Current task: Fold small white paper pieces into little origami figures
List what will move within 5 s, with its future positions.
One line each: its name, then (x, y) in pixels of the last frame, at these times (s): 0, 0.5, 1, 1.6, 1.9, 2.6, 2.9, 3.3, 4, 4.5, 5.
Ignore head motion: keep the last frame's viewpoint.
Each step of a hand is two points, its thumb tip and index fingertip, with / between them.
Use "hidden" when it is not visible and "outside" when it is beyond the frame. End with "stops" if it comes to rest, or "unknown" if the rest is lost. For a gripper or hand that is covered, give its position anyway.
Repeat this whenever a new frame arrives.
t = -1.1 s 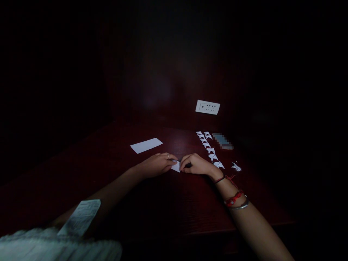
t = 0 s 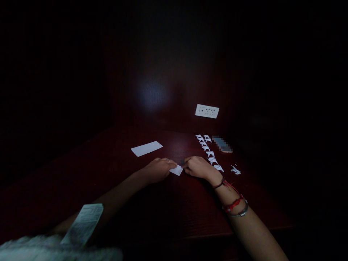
small white folded paper: (177, 170) (178, 170) (177, 171) (178, 166) (178, 164) (184, 159) (180, 161) (181, 166) stops
left hand: (168, 170)/(180, 167) (172, 170)/(180, 168) (176, 165)/(178, 165) (176, 161)/(177, 162) (174, 160)/(175, 162) (170, 156)/(170, 158) (176, 164)/(177, 160) (176, 170)/(179, 167) (177, 173)/(179, 165) (178, 173)/(177, 166) (177, 171)/(176, 168)
right hand: (187, 169)/(184, 169) (182, 169)/(182, 164) (183, 166)/(183, 167) (186, 162)/(184, 163) (189, 159)/(187, 161) (192, 158)/(192, 159) (187, 162)/(186, 163) (185, 164)/(186, 163) (184, 169)/(184, 166) (185, 166)/(183, 162) (184, 162)/(180, 161)

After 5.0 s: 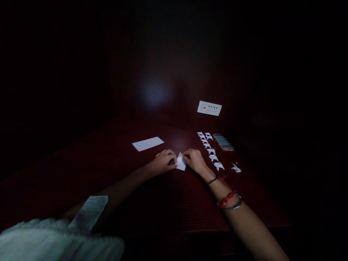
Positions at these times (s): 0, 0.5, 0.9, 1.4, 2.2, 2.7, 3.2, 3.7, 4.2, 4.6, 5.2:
right hand: (185, 157)/(181, 156) (183, 162)/(178, 163) (183, 162)/(178, 164) (185, 162)/(179, 159) (186, 162)/(182, 161) (184, 164)/(181, 163) (182, 166)/(180, 166) (184, 165)/(181, 166) (185, 169)/(181, 167) (187, 168)/(184, 165) (191, 168)/(188, 166)

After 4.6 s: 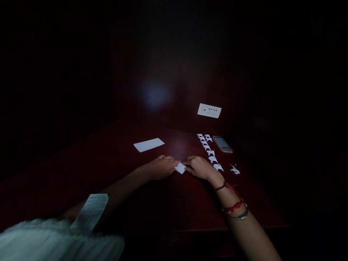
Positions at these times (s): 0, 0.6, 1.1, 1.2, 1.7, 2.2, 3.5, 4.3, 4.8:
small white folded paper: (180, 168) (181, 168) (180, 167) (179, 167) (179, 167) (177, 161) (181, 164) (178, 167) (178, 167)
left hand: (176, 168)/(182, 163) (176, 168)/(181, 163) (178, 167)/(180, 163) (178, 168)/(181, 163) (178, 168)/(183, 153) (178, 156)/(179, 158) (175, 164)/(177, 157) (178, 167)/(180, 166) (177, 164)/(180, 164)
right hand: (186, 168)/(183, 165) (190, 169)/(188, 167) (185, 166)/(183, 165) (185, 165)/(183, 165) (184, 164)/(182, 161) (182, 157)/(181, 158) (186, 162)/(184, 157) (183, 170)/(180, 168) (184, 166)/(181, 167)

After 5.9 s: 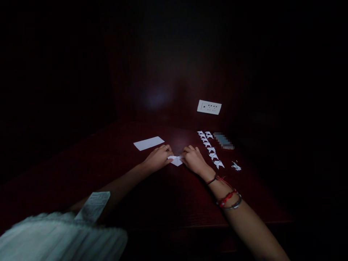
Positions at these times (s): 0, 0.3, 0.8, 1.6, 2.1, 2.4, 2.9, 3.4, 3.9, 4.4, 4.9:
left hand: (173, 160)/(174, 157) (173, 160)/(175, 157) (166, 159)/(166, 160) (174, 165)/(177, 160) (177, 168)/(175, 159) (176, 167)/(176, 160) (177, 166)/(180, 159) (177, 166)/(182, 153) (178, 166)/(181, 146) (177, 166)/(181, 148) (178, 166)/(179, 158)
right hand: (181, 160)/(181, 158) (184, 160)/(181, 158) (191, 159)/(189, 161) (187, 161)/(187, 150) (187, 158)/(188, 148) (187, 155)/(189, 148) (187, 157)/(187, 148) (186, 154)/(187, 148) (184, 160)/(181, 149) (184, 157)/(181, 148) (184, 160)/(179, 157)

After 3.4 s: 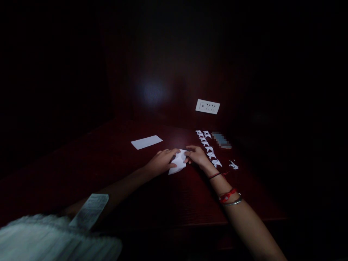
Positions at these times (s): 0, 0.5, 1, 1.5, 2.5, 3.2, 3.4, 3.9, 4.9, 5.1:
left hand: (176, 166)/(181, 153) (176, 166)/(179, 146) (176, 165)/(180, 148) (177, 165)/(178, 158) (176, 157)/(175, 156) (176, 155)/(176, 155) (177, 158)/(176, 156) (175, 154)/(176, 156) stops
right hand: (185, 154)/(185, 148) (182, 160)/(180, 149) (182, 156)/(179, 147) (182, 160)/(178, 156) (180, 157)/(178, 155) stops

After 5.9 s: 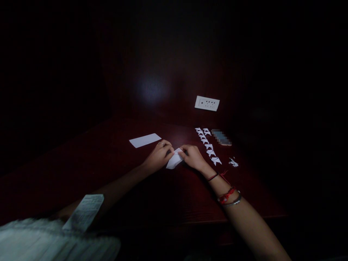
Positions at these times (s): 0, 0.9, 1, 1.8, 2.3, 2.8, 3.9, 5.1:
left hand: (174, 153)/(174, 153) (174, 156)/(175, 157) (174, 156)/(175, 157) (173, 154)/(173, 154) (171, 153)/(171, 153) (170, 159)/(175, 153) (172, 162)/(168, 154) (173, 161)/(170, 155)
right hand: (180, 153)/(179, 154) (180, 154)/(179, 154) (180, 154)/(180, 154) (180, 154)/(179, 152) (183, 154)/(183, 153) (183, 160)/(182, 149) (183, 157)/(182, 148) (179, 155)/(178, 148)

